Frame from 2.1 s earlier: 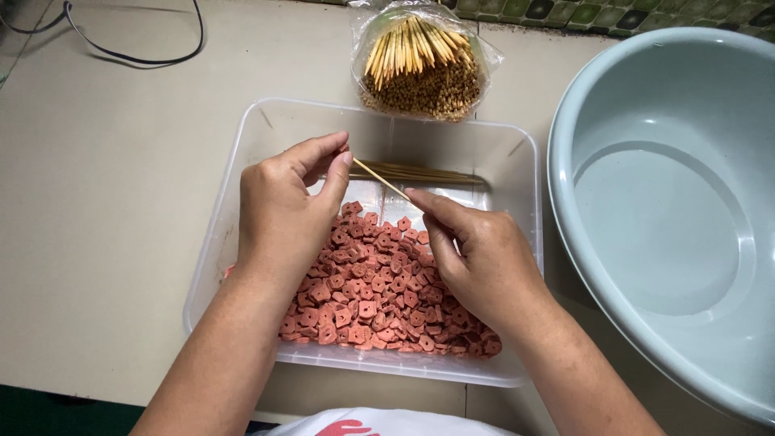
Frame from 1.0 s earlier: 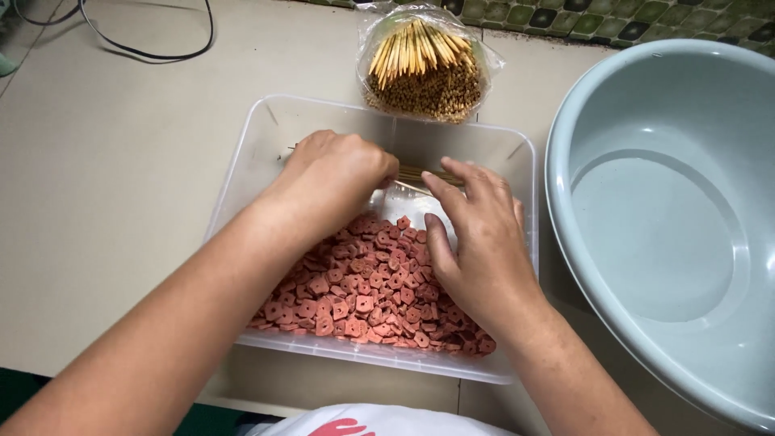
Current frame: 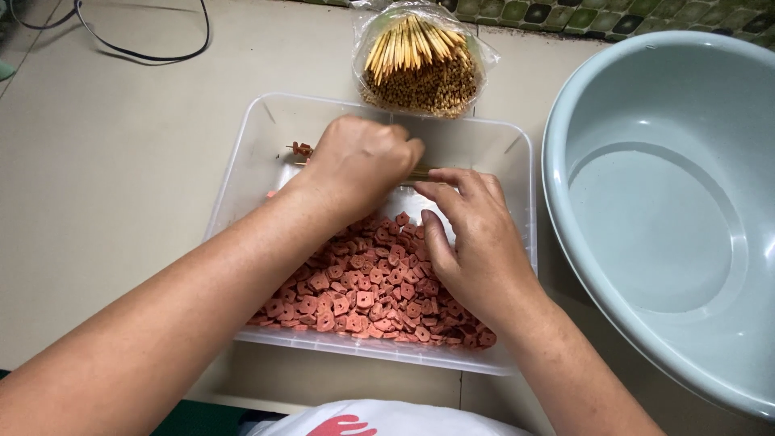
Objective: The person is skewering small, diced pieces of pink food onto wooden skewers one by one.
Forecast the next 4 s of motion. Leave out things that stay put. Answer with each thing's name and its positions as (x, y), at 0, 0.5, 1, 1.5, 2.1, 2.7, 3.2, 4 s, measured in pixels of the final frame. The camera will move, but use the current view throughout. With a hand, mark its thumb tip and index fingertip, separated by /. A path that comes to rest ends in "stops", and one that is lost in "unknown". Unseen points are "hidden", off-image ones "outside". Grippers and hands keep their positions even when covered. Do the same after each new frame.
wooden skewer: hidden hidden hidden hidden hidden (395, 141) (404, 187) (406, 186)
left hand: (400, 148)/(402, 161) (424, 58)/(427, 53) (437, 34)/(425, 70) (389, 36)/(406, 54) (500, 130)/(469, 128) (377, 207)/(385, 185) (317, 224)/(350, 231) (411, 263)/(393, 214)
right hand: (427, 213)/(413, 187) (434, 213)/(418, 187) (435, 215)/(417, 187) (435, 215)/(416, 188) (441, 215)/(422, 177) (445, 197)/(420, 171) (434, 213)/(402, 181) (436, 217)/(413, 182)

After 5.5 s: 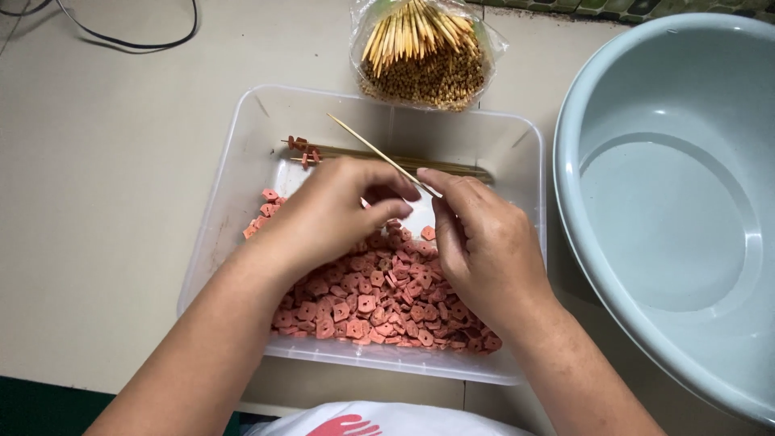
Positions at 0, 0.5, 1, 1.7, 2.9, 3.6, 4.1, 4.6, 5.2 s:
wooden skewer: (421, 184) (414, 180) (416, 180) (412, 181) (412, 182) (410, 183) (405, 170) (398, 164) (396, 168)
small pink food piece: hidden (352, 133) (338, 126) (335, 126) (341, 133) (345, 141) hidden hidden hidden
left hand: (410, 208)/(418, 200) (359, 140)/(362, 122) (331, 118)/(343, 109) (331, 118)/(334, 110) (342, 124)/(344, 106) (392, 155)/(371, 126) (349, 167)/(368, 166) (351, 170)/(364, 166) (445, 105)/(422, 105)
right hand: (442, 209)/(423, 174) (446, 213)/(413, 173) (448, 215)/(415, 175) (448, 216)/(415, 179) (449, 220)/(415, 179) (448, 220)/(416, 180) (451, 204)/(442, 156) (452, 203)/(439, 163) (450, 204)/(436, 167)

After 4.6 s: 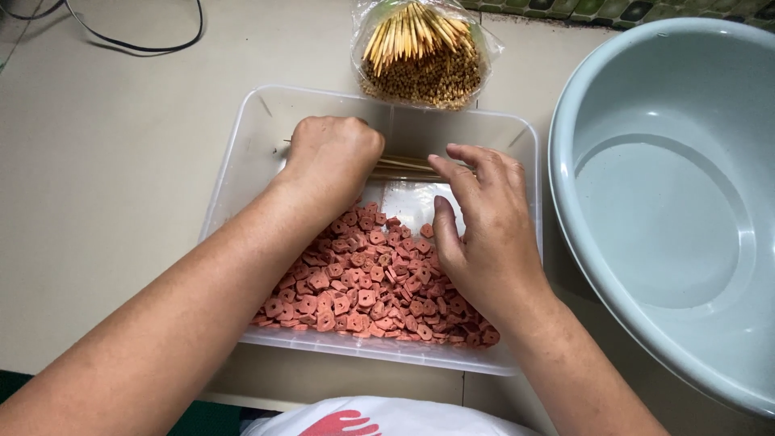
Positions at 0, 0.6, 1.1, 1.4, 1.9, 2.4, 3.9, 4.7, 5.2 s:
left hand: (349, 169)/(362, 165) (439, 103)/(416, 103) (415, 51)/(390, 47) (416, 46)/(397, 53) (465, 26)/(469, 46) (381, 153)/(428, 78) (390, 202)/(388, 188) (395, 281)/(411, 263) (388, 232)/(409, 222)
right hand: (446, 197)/(433, 158) (444, 198)/(430, 162) (444, 198)/(430, 163) (444, 199)/(430, 164) (452, 198)/(435, 160) (462, 184)/(447, 144) (440, 229)/(407, 197) (442, 210)/(421, 172) (438, 212)/(418, 175)

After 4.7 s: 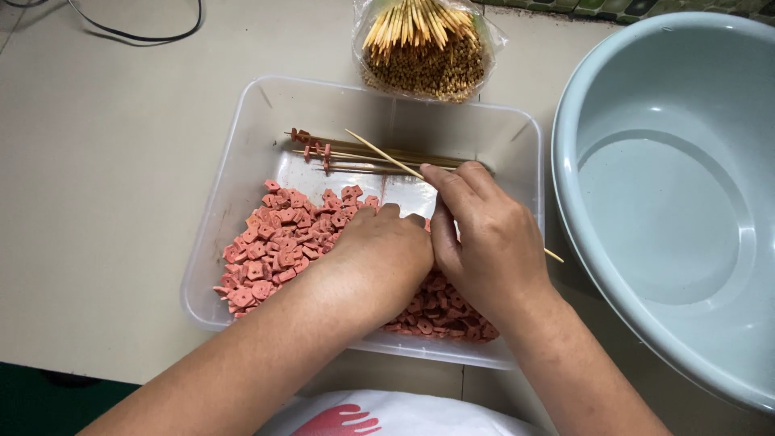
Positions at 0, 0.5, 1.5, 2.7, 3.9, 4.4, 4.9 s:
wooden skewer: (451, 193) (450, 195) (455, 195) (455, 196) (462, 188) (610, 202) (587, 190)
left hand: (398, 277)/(414, 259) (392, 227)/(413, 218) (377, 218)/(413, 205) (392, 224)/(416, 229) (417, 246)/(418, 234) (411, 222)/(407, 207) (406, 235)/(410, 225)
right hand: (448, 206)/(427, 167) (443, 208)/(424, 170) (447, 207)/(430, 167) (445, 208)/(431, 170) (457, 196)/(443, 178) (553, 196)/(581, 166) (525, 177)/(556, 145)

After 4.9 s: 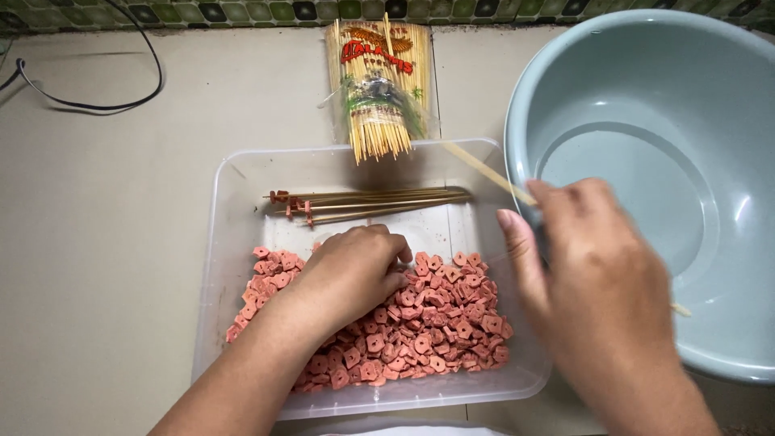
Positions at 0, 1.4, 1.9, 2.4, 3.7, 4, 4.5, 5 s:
wooden skewer: (567, 226) (421, 240) (423, 239) (424, 240) (425, 249) (410, 249) stops
small pink food piece: hidden hidden (397, 276) hidden hidden (323, 199) stops
left hand: (402, 280)/(404, 267) (381, 266)/(405, 259) (396, 285)/(411, 269) (380, 256)/(385, 254) (340, 212)/(342, 199) (322, 197)/(330, 182) stops
right hand: (508, 221)/(530, 184) (428, 260)/(399, 232) (427, 254)/(403, 229) (429, 257)/(403, 230) (432, 262)/(405, 228) (429, 273)/(391, 235) stops

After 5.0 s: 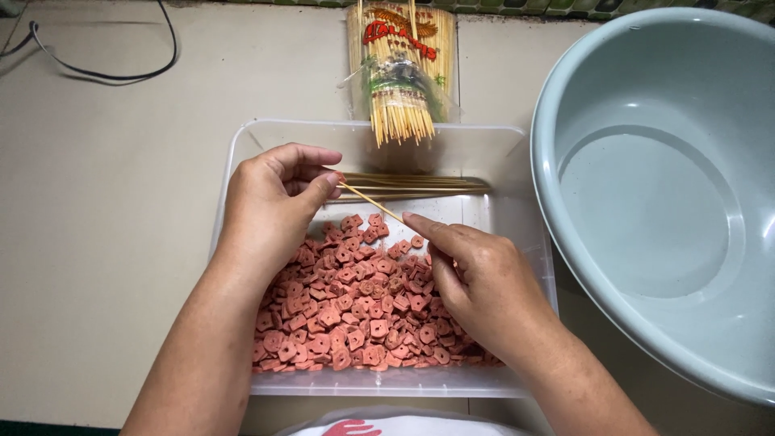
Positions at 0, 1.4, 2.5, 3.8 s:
wooden skewer: (418, 230) (413, 228) (412, 226) (394, 185)
left hand: (336, 176)/(341, 160) (343, 181)/(346, 160) (372, 195)/(369, 163) (347, 163)/(345, 183)
right hand: (443, 259)/(404, 216) (446, 260)/(405, 218) (442, 255)/(408, 217) (434, 258)/(415, 231)

